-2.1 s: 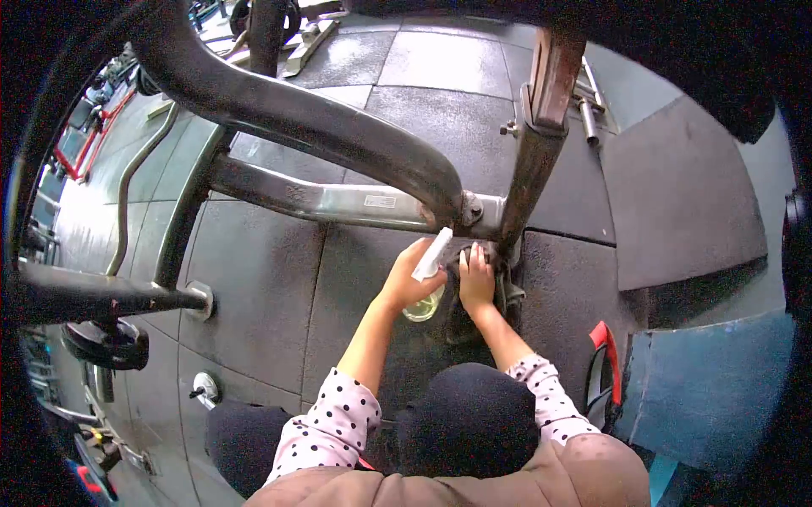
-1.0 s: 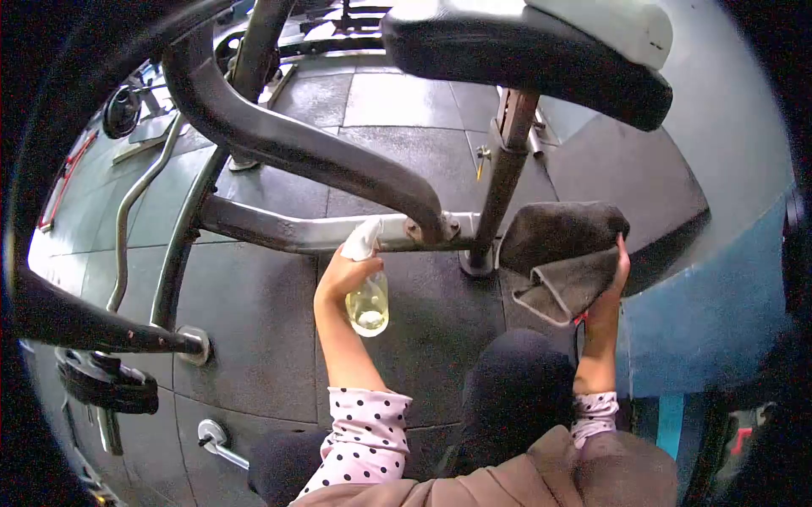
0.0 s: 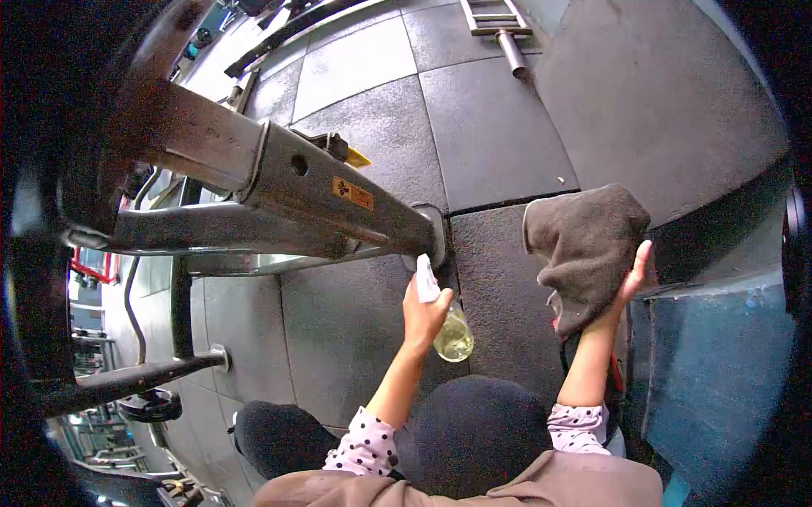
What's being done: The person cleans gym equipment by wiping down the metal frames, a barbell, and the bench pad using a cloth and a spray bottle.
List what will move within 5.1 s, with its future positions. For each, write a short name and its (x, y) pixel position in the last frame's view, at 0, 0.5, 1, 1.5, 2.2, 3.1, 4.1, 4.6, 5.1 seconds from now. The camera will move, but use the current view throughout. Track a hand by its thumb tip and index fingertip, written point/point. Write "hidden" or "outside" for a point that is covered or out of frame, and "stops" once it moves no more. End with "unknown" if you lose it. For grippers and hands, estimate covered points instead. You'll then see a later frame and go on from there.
clear spray bottle with white trigger and yellow liquid: (444, 323) (441, 314) (437, 318) (435, 323) (432, 332) (385, 317) (398, 309) (394, 315) (355, 306)
dark gray-brown cleaning cloth: (587, 251) (487, 183) (440, 197) (462, 226) (459, 219) (466, 235) (473, 228) (470, 243) (467, 259)
left hand: (447, 289)/(432, 280) (443, 288)/(430, 277) (438, 302)/(428, 286) (437, 304)/(419, 275) (437, 317)/(426, 296) (387, 301)/(375, 290) (401, 294)/(384, 277) (397, 300)/(381, 284) (353, 291)/(332, 257)
right hand: (645, 240)/(610, 219) (480, 181)/(470, 175) (407, 195)/(412, 202) (439, 269)/(446, 244) (440, 263)/(438, 236) (455, 281)/(445, 254) (441, 262)/(433, 232) (435, 282)/(433, 242) (474, 281)/(472, 248)

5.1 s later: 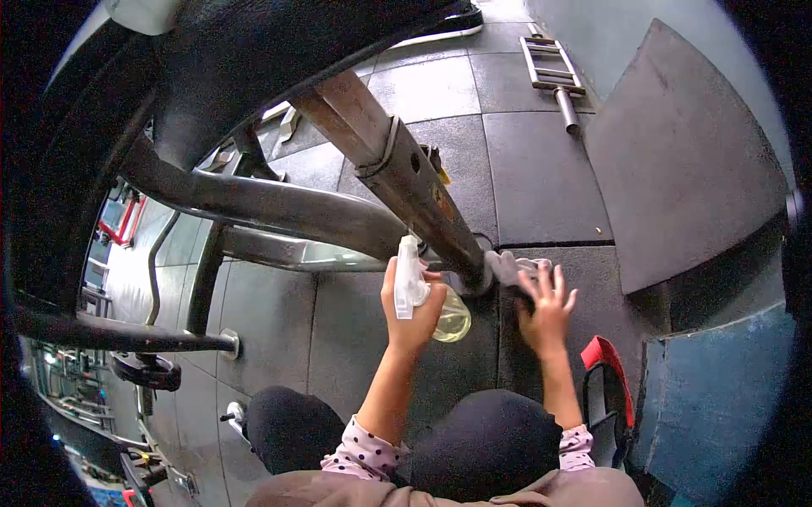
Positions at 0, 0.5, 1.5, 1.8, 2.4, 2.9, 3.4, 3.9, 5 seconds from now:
clear spray bottle with white trigger and yellow liquid: (431, 302) (415, 302) (376, 289) (381, 293) (374, 289) (376, 291) (385, 292) (389, 295) (422, 301)
dark gray-brown cleaning cloth: (523, 281) (574, 249) (478, 250) (432, 195) (470, 238) (430, 184) (477, 258) (455, 217) (471, 250)
left hand: (432, 287)/(418, 253) (418, 282)/(403, 257) (374, 273)/(356, 249) (380, 275)/(363, 252) (372, 269)/(358, 249) (372, 272)/(355, 248) (383, 272)/(365, 249) (382, 274)/(367, 251) (417, 285)/(403, 257)
right hand: (525, 303)/(529, 272) (655, 264)/(622, 230) (451, 281)/(462, 255) (400, 229)/(422, 187) (443, 272)/(459, 240) (414, 203)/(422, 182) (483, 255)/(481, 248) (465, 197)/(461, 188) (475, 223)/(466, 233)

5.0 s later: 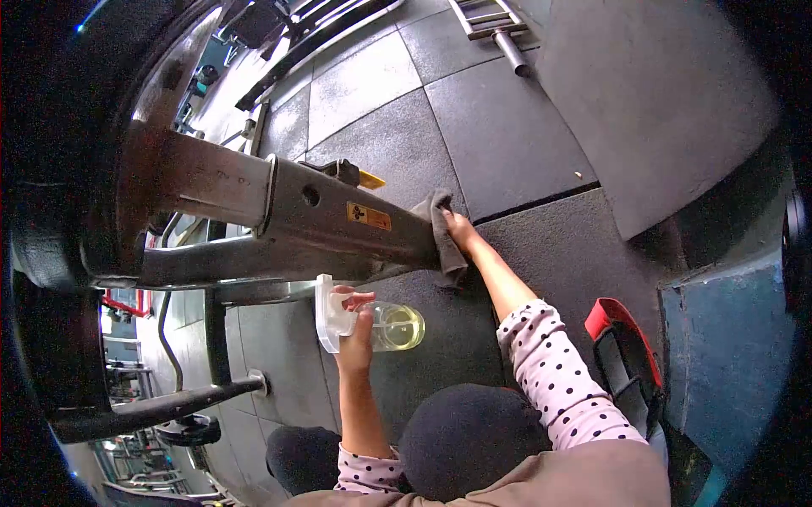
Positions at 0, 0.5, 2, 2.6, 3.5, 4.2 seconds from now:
clear spray bottle with white trigger and yellow liquid: (377, 323) (388, 321) (255, 400) (195, 387) (207, 422) (157, 404)
dark gray-brown cleaning cloth: (444, 236) (375, 213) (457, 322) (298, 348) (177, 281) (194, 280)
left hand: (368, 309)/(347, 285) (380, 310)/(360, 285) (264, 395)/(245, 369) (182, 372)/(173, 352) (210, 418)/(198, 404) (155, 395)/(146, 385)
right hand: (439, 208)/(435, 218) (358, 254)/(363, 214) (446, 288)/(422, 280) (285, 335)/(283, 312) (160, 283)/(151, 251) (185, 286)/(176, 253)

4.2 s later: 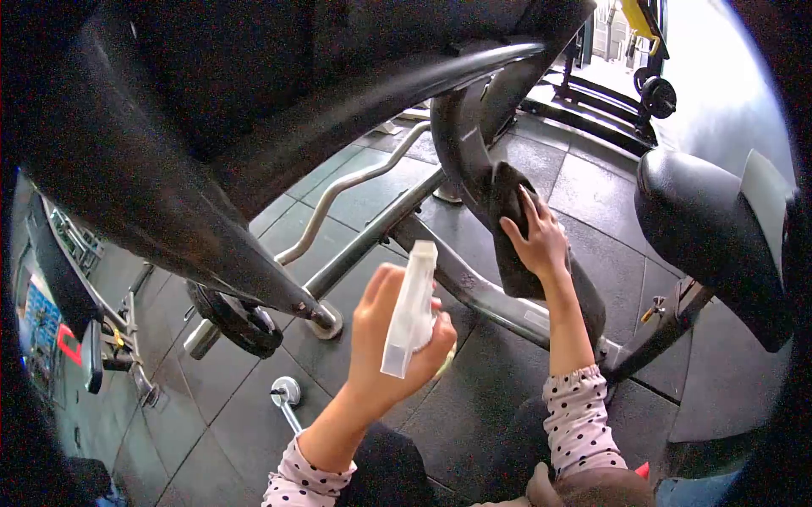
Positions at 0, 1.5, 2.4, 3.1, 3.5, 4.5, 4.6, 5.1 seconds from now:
clear spray bottle with white trigger and yellow liquid: (421, 330) (463, 359) (455, 311) (459, 313) (455, 333) (449, 337) (456, 335) (451, 360)
dark gray-brown cleaning cloth: (520, 232) (525, 227) (426, 72) (434, 78) (359, 119) (495, 83) (500, 82) (362, 160)
left hand: (440, 316)/(430, 284) (473, 327)/(433, 295) (474, 296)/(444, 258) (479, 295)/(450, 268) (479, 309)/(451, 285) (468, 316)/(441, 285) (474, 315)/(447, 284) (475, 334)/(443, 305)
right hand: (503, 222)/(526, 189) (502, 234)/(524, 190) (367, 128)/(375, 79) (391, 146)/(381, 101) (332, 207)/(301, 152) (470, 78)/(471, 53) (481, 67)/(484, 45) (317, 203)/(297, 154)

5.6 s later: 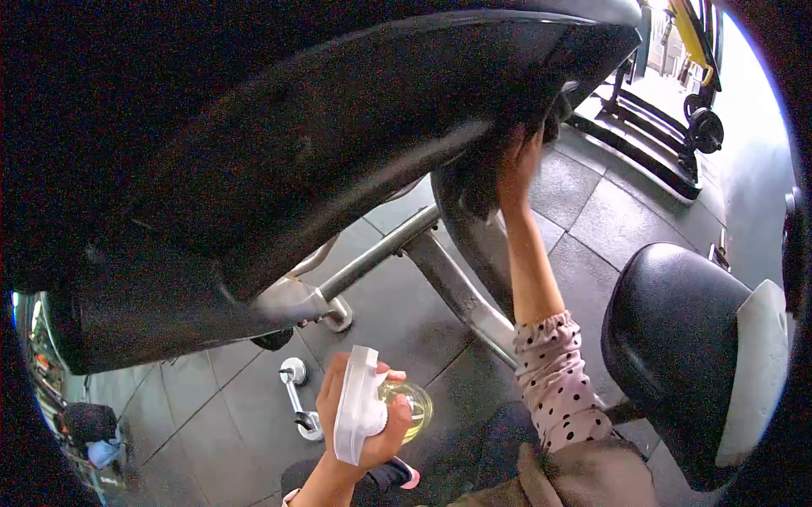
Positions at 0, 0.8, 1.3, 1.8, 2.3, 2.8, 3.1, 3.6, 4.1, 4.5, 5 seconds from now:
clear spray bottle with white trigger and yellow liquid: (379, 408) (359, 419) (370, 391) (371, 400) (367, 403) (396, 405) (382, 414) (366, 434) (382, 425) (375, 435) (388, 378)
dark gray-brown cleaning cloth: (507, 146) (515, 124) (489, 315) (459, 143) (383, 151) (372, 170) (446, 110) (491, 82) (530, 69) (504, 88) (514, 265)
left hand: (400, 397)/(384, 373) (380, 409)/(364, 385) (388, 380)/(373, 357) (388, 392)/(369, 365) (385, 390)/(362, 365) (417, 393)/(399, 366) (401, 402)/(384, 378) (390, 423)/(371, 398) (401, 416)/(385, 391) (391, 425)/(372, 400) (407, 371)/(393, 348)
right hand: (512, 126)/(529, 103) (547, 107)/(540, 95) (532, 277)/(498, 253) (486, 80)/(468, 53) (259, 215)/(273, 126) (333, 194)/(332, 129) (438, 72)/(460, 54) (470, 53)/(493, 35) (492, 40)/(508, 25) (489, 105)/(504, 83) (487, 301)/(490, 279)

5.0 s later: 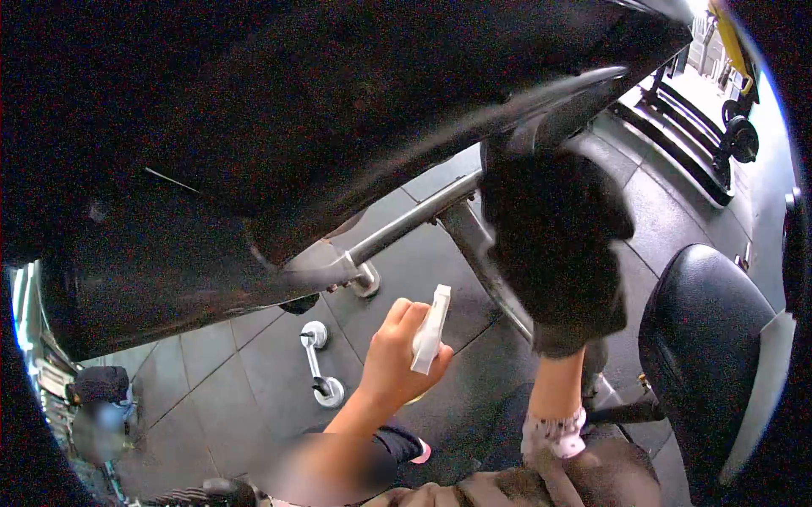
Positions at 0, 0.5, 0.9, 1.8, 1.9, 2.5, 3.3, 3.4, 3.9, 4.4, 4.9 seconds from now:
clear spray bottle with white trigger and yellow liquid: (422, 351) (401, 332) (396, 326) (389, 339) (392, 339) (384, 346) (385, 353) (385, 354) (390, 356) (377, 371) (349, 385)
dark gray-brown cleaning cloth: (558, 243) (515, 368) (491, 372) (387, 238) (389, 234) (388, 239) (486, 251) (472, 234) (514, 292) (533, 306) (525, 297)
left hand: (442, 345)/(431, 319) (411, 321)/(405, 307) (405, 314)/(399, 301) (395, 332)/(389, 317) (399, 333)/(393, 317) (390, 341)/(385, 324) (391, 349)/(387, 329) (391, 349)/(386, 330) (397, 350)/(393, 332) (386, 360)/(380, 345) (354, 371)/(344, 354)
right hand: (528, 278)/(533, 255) (497, 359)/(495, 347) (478, 363)/(470, 363) (353, 256)/(352, 247) (374, 242)/(376, 235) (360, 245)/(361, 241) (464, 254)/(464, 233) (450, 234)/(444, 215) (501, 314)/(503, 286) (514, 315)/(521, 292) (510, 301)/(518, 282)

